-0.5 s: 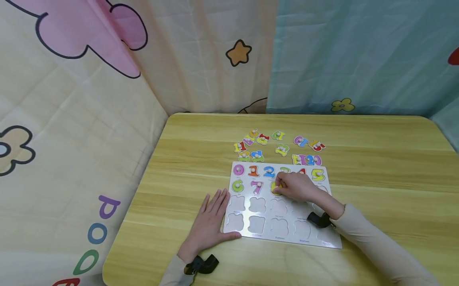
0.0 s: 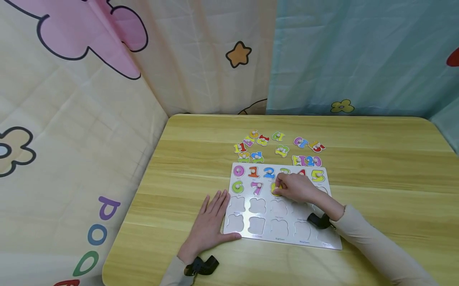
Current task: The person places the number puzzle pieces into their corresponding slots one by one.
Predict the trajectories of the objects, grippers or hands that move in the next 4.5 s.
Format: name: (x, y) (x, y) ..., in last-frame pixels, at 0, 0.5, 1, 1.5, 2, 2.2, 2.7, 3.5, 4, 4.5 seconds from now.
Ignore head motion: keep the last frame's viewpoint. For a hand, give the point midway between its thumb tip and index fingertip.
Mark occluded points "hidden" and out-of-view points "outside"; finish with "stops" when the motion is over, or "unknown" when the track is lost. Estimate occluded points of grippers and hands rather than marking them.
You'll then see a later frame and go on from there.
orange number 9 puzzle piece: (253, 134) (253, 134) (253, 134) (253, 134) (253, 134) (253, 134) (253, 134) (255, 131) (270, 147) (290, 171)
right hand: (275, 192) (275, 192) (275, 191) (275, 192) (275, 192) (271, 181) (256, 134) (257, 130) (273, 149) (290, 175)

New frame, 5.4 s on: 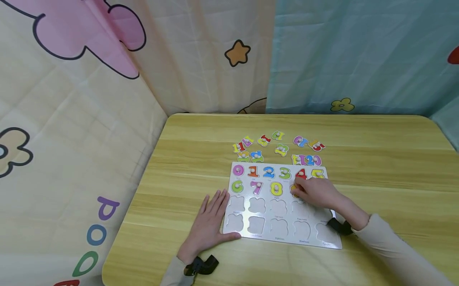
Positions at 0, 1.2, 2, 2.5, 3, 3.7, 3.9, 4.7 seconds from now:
blue and pink number 10 puzzle piece: (301, 141) (301, 141) (298, 141) (298, 141) (303, 152) (320, 190) (319, 192) (316, 192)
right hand: (296, 194) (296, 182) (301, 141) (300, 140) (309, 155) (325, 191) (324, 195) (320, 196)

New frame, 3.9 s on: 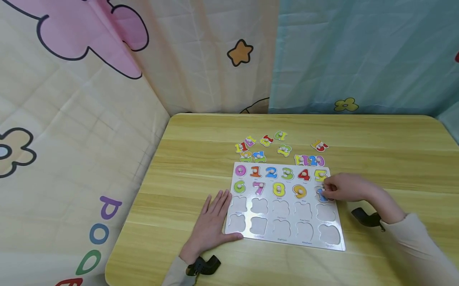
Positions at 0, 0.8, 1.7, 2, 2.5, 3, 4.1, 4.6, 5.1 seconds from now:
yellow and red number 11 puzzle piece: (242, 147) (242, 147) (242, 147) (242, 147) (242, 147) (242, 147) (240, 147) (239, 148) (236, 164)
right hand: (327, 196) (324, 197) (323, 197) (323, 197) (322, 197) (316, 191) (239, 148) (238, 147) (235, 165)

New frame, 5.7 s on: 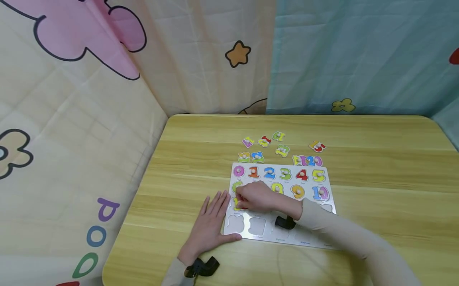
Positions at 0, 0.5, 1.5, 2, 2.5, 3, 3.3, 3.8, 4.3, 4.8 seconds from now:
green and blue number 12 puzzle piece: (257, 157) (257, 157) (257, 157) (257, 157) (257, 157) (256, 157) (259, 156) (261, 177) (259, 205) (256, 205)
right hand: (238, 206) (234, 208) (235, 208) (236, 197) (255, 158) (256, 158) (260, 155) (262, 177) (259, 208) (256, 208)

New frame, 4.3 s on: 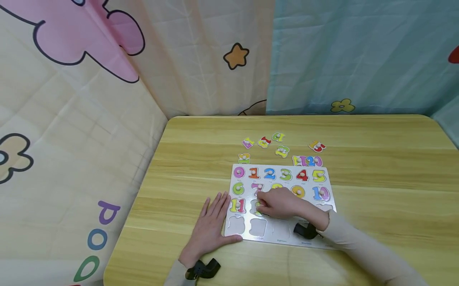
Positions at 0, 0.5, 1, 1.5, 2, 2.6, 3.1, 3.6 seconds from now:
yellow and green number 13 puzzle piece: (283, 151) (283, 151) (283, 151) (283, 151) (283, 151) (281, 152) (279, 154) (277, 190)
right hand: (259, 210) (256, 209) (255, 210) (257, 206) (278, 155) (281, 151) (282, 156) (279, 192)

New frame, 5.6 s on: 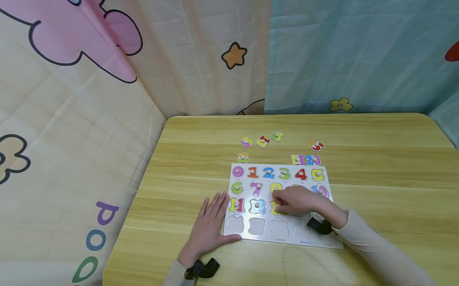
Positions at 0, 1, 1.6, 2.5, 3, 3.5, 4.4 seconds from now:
yellow and purple number 14 puzzle piece: (298, 160) (296, 159) (296, 156) (299, 201) (297, 207) stops
right hand: (277, 210) (297, 161) (299, 158) (302, 202) (300, 210) stops

